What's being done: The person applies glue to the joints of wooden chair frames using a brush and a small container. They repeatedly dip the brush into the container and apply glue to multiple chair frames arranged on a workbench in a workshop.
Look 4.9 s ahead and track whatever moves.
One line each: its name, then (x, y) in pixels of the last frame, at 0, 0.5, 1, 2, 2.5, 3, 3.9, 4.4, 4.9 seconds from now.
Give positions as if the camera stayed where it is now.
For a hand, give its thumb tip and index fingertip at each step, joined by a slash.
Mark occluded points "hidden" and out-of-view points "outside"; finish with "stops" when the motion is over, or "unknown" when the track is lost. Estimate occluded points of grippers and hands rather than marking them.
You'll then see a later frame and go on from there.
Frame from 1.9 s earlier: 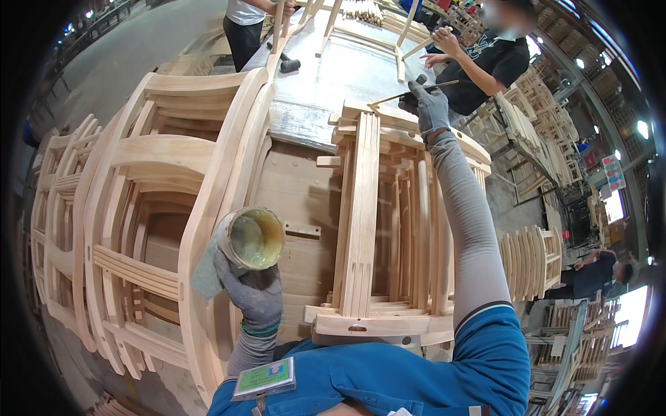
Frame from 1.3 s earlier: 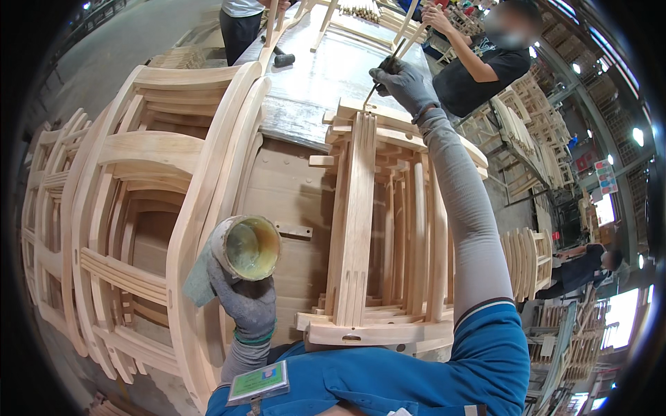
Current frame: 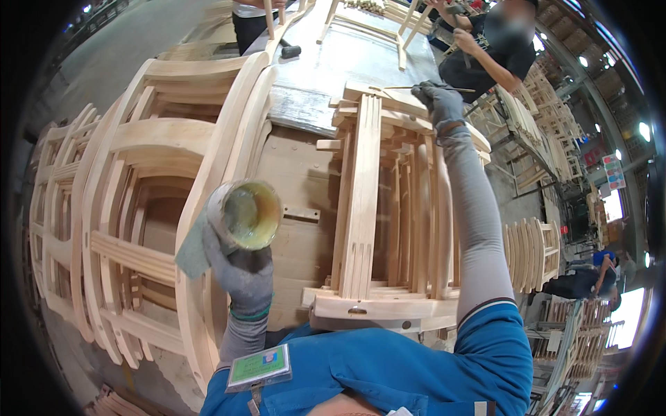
small white glue cup: (247, 214) (300, 223) (296, 227) (295, 244) (241, 199) (320, 231) (294, 222) (344, 300) outside
thin glue brush stick: (427, 88) (420, 259) (375, 323) (402, 339) (406, 187) (411, 82) (465, 131) (502, 327) outside
gray-green sandpaper sheet: (196, 248) (213, 239) (208, 295) (196, 301) (195, 264) (268, 256) (236, 251) (331, 258) (462, 411)
left hand: (206, 229)/(222, 205) (263, 248)/(255, 213) (258, 284)/(210, 218) (230, 310)/(211, 233) (209, 250)/(211, 208) (281, 247)/(292, 228) (250, 246)/(265, 221) (328, 306)/(344, 264) outside/(451, 415)
right hand: (423, 82)/(422, 80) (375, 250)/(379, 243) (377, 340)/(401, 339) (389, 343)/(416, 339) (439, 193)/(427, 188) (409, 71)/(409, 78) (470, 129)/(463, 127) (509, 327)/(509, 322) outside

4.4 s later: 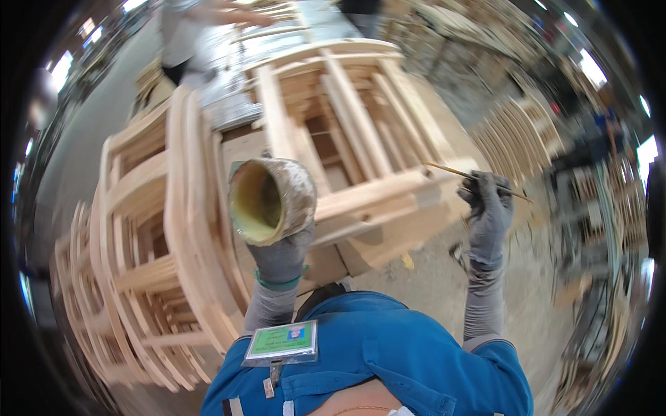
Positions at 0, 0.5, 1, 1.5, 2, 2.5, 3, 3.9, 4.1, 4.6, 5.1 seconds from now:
small white glue cup: (271, 201) (485, 335) (501, 395) (536, 391) (528, 415) outside outside outside outside outside outside
thin glue brush stick: (479, 181) (518, 341) (501, 414) (530, 401) outside outside outside outside outside outside outside
gray-green sandpaper sheet: (239, 168) (502, 307) (521, 385) (548, 384) (538, 411) outside outside outside outside outside outside
left hand: (251, 206)/(261, 174) (495, 321)/(497, 317) (514, 387)/(506, 394) (531, 398)/(535, 394) (538, 410)/outside outside outside outside outside outside outside
right hand: (487, 177)/(484, 172) (519, 357)/(519, 347) (510, 409)/(506, 406) (528, 407)/(526, 402) outside outside outside outside outside outside outside

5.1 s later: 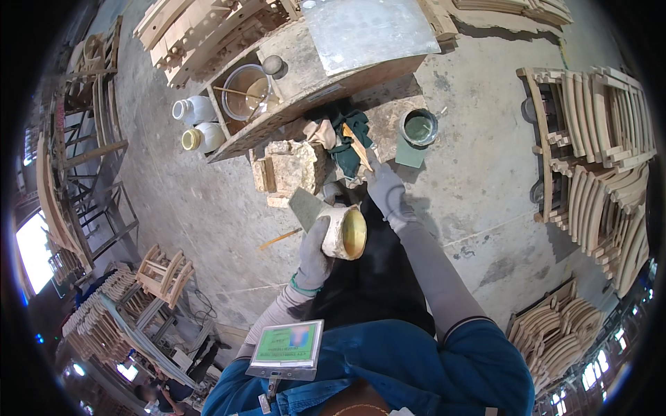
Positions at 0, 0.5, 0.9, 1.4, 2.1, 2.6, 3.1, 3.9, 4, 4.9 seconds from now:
small white glue cup: (344, 232) (370, 199) (368, 195) (363, 195) (366, 193) (356, 220) (352, 210) (308, 264) (297, 265) (170, 263)
thin glue brush stick: (296, 231) (333, 191) (333, 190) (331, 184) (334, 184) (328, 205) (317, 199) (284, 244) (279, 245) (179, 235)
gray-green sandpaper sheet: (306, 207) (355, 172) (350, 167) (347, 166) (348, 165) (338, 189) (335, 180) (271, 229) (257, 229) (153, 251)
flat wooden stirring stick: (360, 150) (373, 148) (402, 172) (365, 142) (418, 177) (405, 180) (366, 152) (354, 151) (354, 151) (347, 135)
dark green rag: (349, 140) (351, 138) (364, 138) (360, 136) (384, 148) (376, 144) (342, 125) stops
beige rag: (321, 133) (321, 133) (333, 133) (329, 130) (362, 134) (354, 131) (364, 158) (359, 150) stops
left hand: (318, 220)/(335, 204) (361, 186)/(369, 185) (357, 178)/(366, 177) (355, 180)/(362, 179) (356, 177)/(366, 175) (346, 204)/(354, 200) (342, 197)/(348, 191) (285, 244)/(299, 220) (270, 246)/(287, 218) (174, 263)/(170, 237)
right hand: (367, 171)/(370, 151) (389, 168)/(388, 155) (416, 192)/(416, 178) (390, 171)/(377, 152) (443, 206)/(431, 187) (414, 206)/(414, 188) (380, 174)/(368, 154) (368, 170)/(371, 174) (362, 164)/(369, 166) (357, 163)/(361, 152)

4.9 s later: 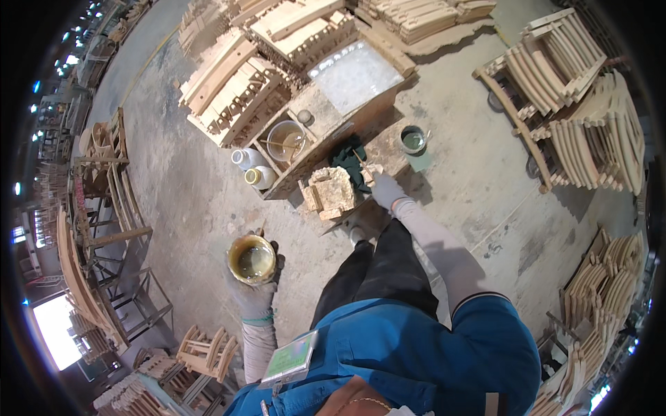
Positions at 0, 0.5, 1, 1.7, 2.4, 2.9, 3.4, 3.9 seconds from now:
small white glue cup: (252, 260) (273, 200) (297, 183) (331, 218) (368, 242) (349, 211) (300, 160) (305, 328)
thin glue brush stick: (261, 233) (220, 238) (204, 181) (206, 164) (211, 133) (102, 111) (97, 115) hidden
gray-green sandpaper sheet: (270, 200) (212, 166) (190, 98) (251, 121) (356, 49) outside hidden hidden
flat wooden stirring stick: (363, 162) (550, 161) (440, 282) (518, 351) (441, 411) outside outside outside
left hand: (258, 256)/(251, 239) (306, 217)/(261, 166) (314, 193)/(228, 121) (342, 225)/(313, 148) (364, 217)/(401, 133) (381, 221)/(327, 4) (295, 158)/(190, 19) unknown
right hand: (377, 181)/(377, 173) (590, 158)/(553, 119) (441, 285)/(404, 280) (423, 394)/(413, 392) (445, 407)/(432, 401) outside outside unknown

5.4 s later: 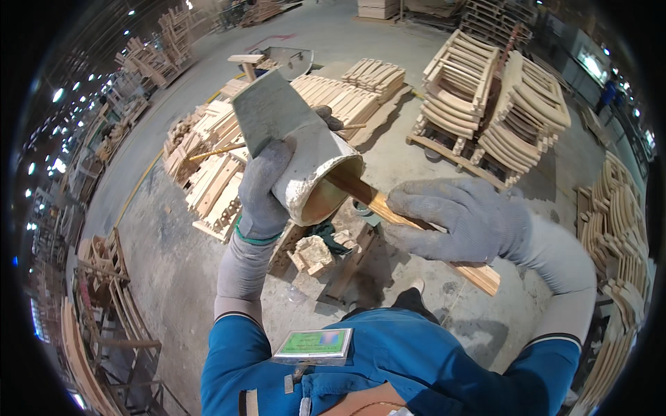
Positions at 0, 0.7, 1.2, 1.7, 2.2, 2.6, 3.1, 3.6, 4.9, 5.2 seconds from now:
small white glue cup: (317, 177) (532, 164) (592, 208) (598, 183) (620, 229) (625, 275) (629, 311) hidden hidden hidden
thin glue brush stick: (265, 141) (499, 171) (575, 202) (605, 230) (621, 247) (628, 298) hidden hidden hidden hidden
gray-green sandpaper sheet: (268, 109) (512, 126) (585, 179) (596, 161) (626, 230) (632, 274) (636, 307) hidden hidden hidden
flat wooden stirring stick: (411, 227) (545, 249) (600, 265) (601, 230) (614, 260) (625, 302) (630, 322) hidden hidden hidden
left hand: (277, 148)/(312, 115) (517, 151)/(517, 139) (591, 209)/(585, 186) (599, 182)/(597, 168) (625, 221)/(622, 242) (632, 268)/(627, 289) (637, 302)/(630, 318) unknown
right hand: (417, 242)/(395, 226) (539, 277)/(545, 260) (598, 272)/(602, 262) (597, 230)/(603, 225) (613, 253)/(617, 252) (627, 306)/(626, 306) unknown

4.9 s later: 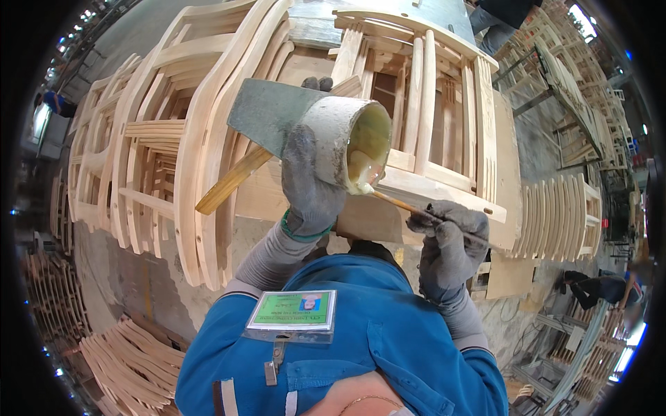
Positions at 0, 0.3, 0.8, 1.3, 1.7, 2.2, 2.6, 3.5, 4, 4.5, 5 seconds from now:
small white glue cup: (346, 144) (314, 151) (303, 157) (298, 157) (308, 154) (309, 142) (337, 117) (285, 98) (279, 106) (317, 85) (387, 93)
thin glue brush stick: (432, 217) (453, 160) (416, 149) (414, 141) (451, 163) (395, 227) (426, 190) outside outside (484, 0) (475, 135)
gray-green sandpaper sheet: (268, 112) (253, 128) (242, 135) (235, 136) (246, 128) (233, 130) (260, 95) (231, 86) (221, 94) (252, 60) (309, 52)
flat wooden stirring stick: (273, 149) (257, 160) (242, 171) (238, 172) (241, 168) (238, 160) (271, 117) (242, 109) (231, 120) (257, 96) (314, 78)
left hand: (295, 130)/(313, 88) (271, 141)/(286, 112) (253, 147)/(275, 118) (254, 147)/(272, 116) (261, 146)/(281, 114) (265, 139)/(274, 92) (291, 104)/(306, 65) (247, 89)/(256, 73) (239, 97)/(245, 78) (273, 70)/(289, 51) (337, 61)/(353, 41)
right hand: (445, 227)/(449, 214) (439, 155)/(440, 156) (389, 153)/(406, 156) (387, 150)/(405, 154) (427, 166)/(432, 161) (403, 249)/(412, 237) (433, 201)/(447, 187) outside outside outside (457, 136)/(471, 122)

